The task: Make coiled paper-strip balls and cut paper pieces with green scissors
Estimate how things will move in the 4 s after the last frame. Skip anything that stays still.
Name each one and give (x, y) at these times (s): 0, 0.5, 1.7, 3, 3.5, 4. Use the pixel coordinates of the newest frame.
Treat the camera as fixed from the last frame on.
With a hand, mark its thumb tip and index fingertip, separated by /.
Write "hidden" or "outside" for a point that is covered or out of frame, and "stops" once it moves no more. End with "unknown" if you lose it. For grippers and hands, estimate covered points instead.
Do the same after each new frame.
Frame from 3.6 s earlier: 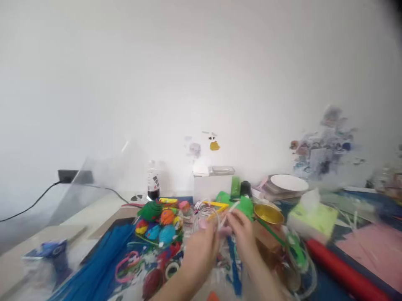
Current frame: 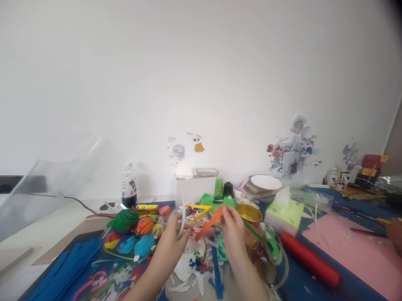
thin white tape roll: (182, 222) (166, 227) (167, 217) (189, 225) (192, 233) (188, 235)
orange corrugated paper strip: (209, 224) (213, 227) (216, 211) (199, 230) (198, 224) (194, 222)
left hand: (189, 226)/(185, 215) (181, 237)/(182, 222) (180, 222)/(180, 214) (195, 235)/(194, 223) (193, 236)/(198, 227) (189, 236)/(194, 234)
right hand: (224, 207)/(221, 208) (228, 207)/(227, 210) (250, 202)/(249, 202) (220, 210)/(221, 210) (205, 226)/(193, 221) (198, 232)/(193, 232)

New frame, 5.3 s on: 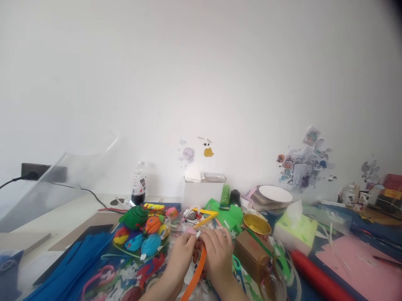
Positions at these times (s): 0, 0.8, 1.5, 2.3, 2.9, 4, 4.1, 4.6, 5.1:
orange corrugated paper strip: (197, 273) (198, 265) (205, 264) (193, 258) (195, 258) stops
white tape backing strip: hidden (217, 228) (217, 229) (204, 237) (203, 238) (207, 228) (205, 235) stops
left hand: (198, 238)/(197, 246) (201, 244)/(204, 242) (203, 235)/(209, 246) (202, 234)/(205, 237) (203, 235)/(204, 238) (203, 237)/(204, 241) stops
right hand: (205, 240)/(200, 237) (210, 229)/(212, 224) (208, 229)/(214, 223) (207, 230)/(207, 222) (206, 231)/(208, 225) (205, 232)/(214, 213) (207, 230)/(215, 215) (205, 235)/(214, 215) (206, 235)/(213, 217)

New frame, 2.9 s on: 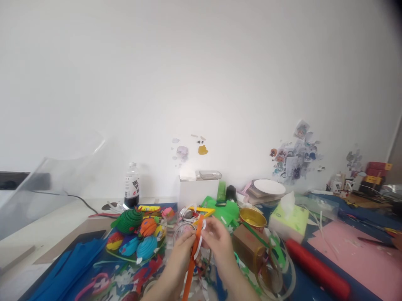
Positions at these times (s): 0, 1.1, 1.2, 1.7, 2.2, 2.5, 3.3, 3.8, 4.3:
white tape backing strip: (200, 237) (203, 226) (202, 233) (202, 235) stops
right hand: (202, 230)/(204, 223) (202, 231)/(210, 211) (203, 228)/(211, 212) (202, 233)/(210, 213) (203, 234)/(209, 215) (199, 241)/(206, 218) (199, 238)/(206, 216) (199, 233)/(206, 216) (200, 234)/(207, 215)

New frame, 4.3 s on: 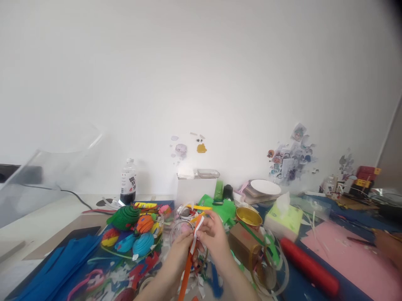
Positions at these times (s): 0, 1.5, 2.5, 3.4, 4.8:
orange corrugated paper strip: (188, 262) (196, 255) (206, 245) (197, 236) (203, 227)
white tape backing strip: (197, 232) (203, 232) (213, 233) (202, 219) (230, 213)
left hand: (199, 233)/(198, 239) (209, 236)/(206, 242) (212, 243)/(205, 248) (203, 231)/(195, 232) (195, 233)/(198, 227)
right hand: (198, 232)/(205, 213) (208, 221)/(214, 208) (224, 212)/(226, 208) (201, 229)/(195, 229) (241, 211)/(235, 215)

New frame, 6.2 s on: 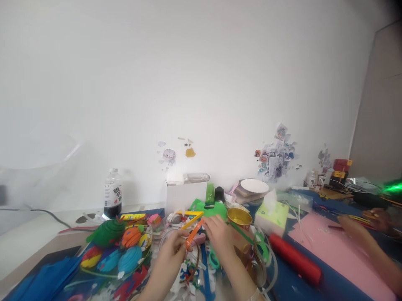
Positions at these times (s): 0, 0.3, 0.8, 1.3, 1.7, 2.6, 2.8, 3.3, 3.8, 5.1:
orange corrugated paper strip: (192, 235) (192, 241) (184, 259) (195, 274) (204, 282) (175, 258) (175, 257) (172, 257) (171, 260) (167, 260)
red, green and pink coiled paper ball: hidden outside outside outside (129, 285) (167, 254) (166, 253) (167, 251) (169, 254) (169, 250)
left hand: (189, 247)/(189, 236) (192, 244)/(190, 238) (192, 240)/(188, 232) outside/(122, 289) (130, 289)/(131, 271) (160, 248)/(165, 237) (165, 249)/(164, 237) (163, 249)/(165, 232) (163, 251)/(167, 248) (170, 254)/(169, 247)
right hand: (205, 222)/(199, 220) (209, 222)/(207, 223) (205, 222)/(202, 210) (208, 224)/(206, 230) (216, 220)/(213, 225) (179, 259)/(175, 259) (178, 260)/(174, 258) (176, 260)/(175, 260) (182, 256)/(176, 242) (169, 261)/(173, 250)

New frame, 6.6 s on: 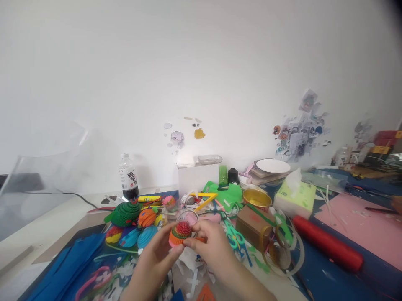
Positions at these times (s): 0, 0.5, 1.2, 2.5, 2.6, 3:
orange corrugated paper strip: (178, 240) (184, 246) (192, 248) (156, 215) (156, 215) (162, 202)
red, green and pink coiled paper ball: (181, 235) (178, 236) (174, 249) (145, 231) stops
green scissors: (233, 234) (233, 234) (233, 234) (224, 209) (222, 202) (185, 228)
left hand: (180, 239)/(178, 224) (173, 242)/(182, 222) (186, 256)/(186, 239) (157, 222)/(155, 213) (156, 221)/(155, 213) (152, 219)/(155, 215)
right hand: (184, 241)/(187, 237) (189, 248)/(184, 240) (182, 256)/(185, 254) (238, 216)/(231, 217) (232, 212)/(227, 206) (194, 243)/(183, 223)

